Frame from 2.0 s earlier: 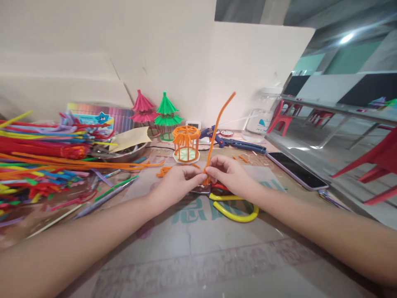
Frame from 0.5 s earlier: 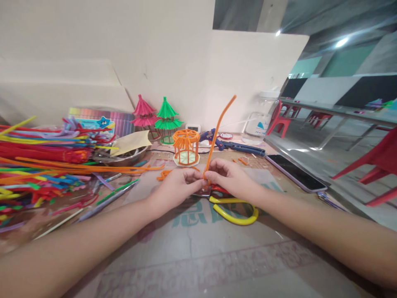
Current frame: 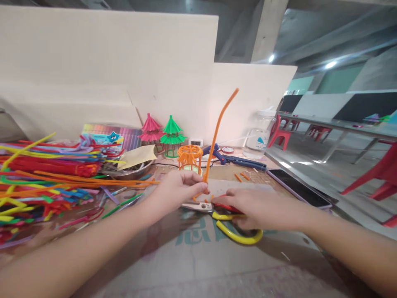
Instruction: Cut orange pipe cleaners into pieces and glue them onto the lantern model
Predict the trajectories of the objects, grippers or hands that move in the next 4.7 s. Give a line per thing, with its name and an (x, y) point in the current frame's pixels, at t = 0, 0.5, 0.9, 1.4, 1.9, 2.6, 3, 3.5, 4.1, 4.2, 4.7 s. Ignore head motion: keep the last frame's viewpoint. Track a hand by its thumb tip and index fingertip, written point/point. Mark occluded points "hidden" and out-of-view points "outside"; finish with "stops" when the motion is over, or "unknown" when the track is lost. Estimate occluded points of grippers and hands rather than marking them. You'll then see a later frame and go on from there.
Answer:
red and yellow handled scissors: (222, 216) (236, 181) (248, 180) (245, 188) (246, 188) (245, 188) (241, 184) (211, 216) (215, 218) stops
long orange pipe cleaner: (216, 132) (222, 92) (208, 114) (226, 121) (227, 122) (223, 123) (221, 156) (221, 156) (221, 156) (221, 156) (228, 181)
short orange pipe cleaner piece: hidden hidden hidden (199, 174) (200, 173) (199, 174) (198, 172) (203, 180) (207, 189) stops
left hand: (208, 186)/(207, 190) (204, 177)/(203, 183) (198, 172)/(195, 177) (197, 184)/(202, 188) (199, 184)/(202, 187) (199, 184)/(202, 187) (199, 179)/(197, 185) (208, 186)/(204, 191) (211, 194)/(209, 198) stops
right hand: (239, 222)/(217, 212) (225, 190)/(221, 179) (235, 191)/(235, 181) (233, 201)/(230, 189) (234, 202)/(232, 188) (234, 202)/(234, 189) (225, 191)/(226, 185) (213, 222)/(207, 204) (228, 189)/(227, 191) (244, 183)/(247, 186) (228, 180)/(225, 181)

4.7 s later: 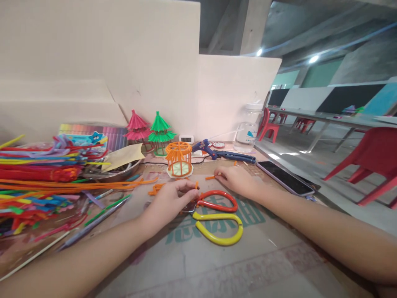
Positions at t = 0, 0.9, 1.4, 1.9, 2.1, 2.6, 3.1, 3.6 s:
long orange pipe cleaner: (215, 177) (201, 162) (202, 162) (189, 158) (190, 158) (194, 164) (195, 163) (190, 165)

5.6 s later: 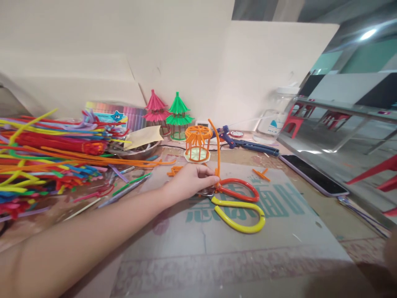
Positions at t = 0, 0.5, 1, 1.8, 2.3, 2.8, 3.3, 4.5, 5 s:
long orange pipe cleaner: (219, 148) (221, 148) (215, 145) (217, 144) (216, 144) (219, 143) stops

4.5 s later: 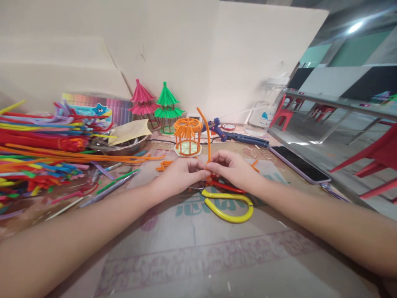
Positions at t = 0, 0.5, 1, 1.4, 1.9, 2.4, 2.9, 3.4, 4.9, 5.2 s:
long orange pipe cleaner: (209, 136) (208, 134) (207, 133) (206, 132) (206, 134) (207, 137) (208, 136) (200, 135) (207, 134) (205, 138)

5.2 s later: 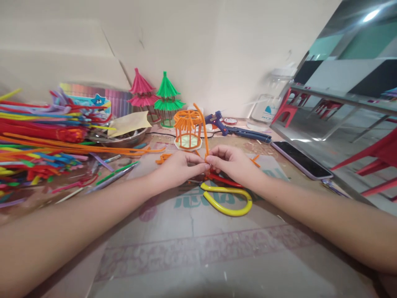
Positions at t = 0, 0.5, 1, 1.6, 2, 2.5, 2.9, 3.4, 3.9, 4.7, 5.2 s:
red and yellow handled scissors: (213, 185) (213, 185) (213, 185) (213, 185) (213, 185) (213, 185) (213, 185) (213, 185) (211, 186) (243, 130) (238, 144)
long orange pipe cleaner: (205, 131) (209, 124) (214, 123) (214, 129) (211, 130) (214, 129) (216, 127) (213, 124) (209, 94) (190, 51) (206, 81)
left hand: (211, 168)/(210, 174) (211, 168)/(213, 173) (209, 166)/(207, 175) (210, 171)/(208, 172) (210, 171)/(207, 174) (210, 171)/(209, 171) (206, 155)/(196, 172) (210, 165)/(210, 168) (200, 142)/(200, 152) (184, 119)/(183, 132) (186, 135)/(187, 143)
right hand: (205, 159)/(207, 162) (204, 159)/(207, 162) (202, 158)/(207, 162) (204, 153)/(209, 159) (202, 157)/(207, 162) (203, 154)/(209, 161) (205, 153)/(209, 159) (203, 156)/(208, 161) (225, 196)/(207, 179) (234, 143)/(222, 132) (227, 160)/(215, 145)

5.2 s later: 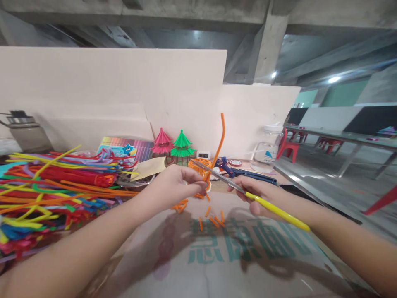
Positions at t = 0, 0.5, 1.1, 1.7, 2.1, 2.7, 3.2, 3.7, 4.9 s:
red and yellow handled scissors: (249, 195) (248, 198) (248, 197) (244, 199) (223, 228) stops
long orange pipe cleaner: (220, 147) (222, 152) (224, 156) hidden hidden (216, 189) (225, 179) (228, 180) (228, 189)
short orange pipe cleaner piece: hidden hidden hidden (206, 187) (209, 182) (217, 209) (218, 210) (213, 198) (213, 202)
left hand: (205, 186)/(206, 191) (203, 190)/(209, 194) (202, 191)/(207, 194) (204, 188)/(201, 195) (211, 187)/(208, 193) (217, 211)/(220, 218) (220, 215)/(220, 221) (217, 204)/(218, 212) (216, 210)/(216, 216)
right hand: (241, 211)/(229, 193) (242, 213)/(229, 195) (239, 212)/(231, 197) (231, 203)/(232, 203) (227, 233)/(213, 215) (219, 192)/(213, 189) (227, 187)/(226, 189) (218, 194)/(222, 198) (223, 186)/(222, 200)

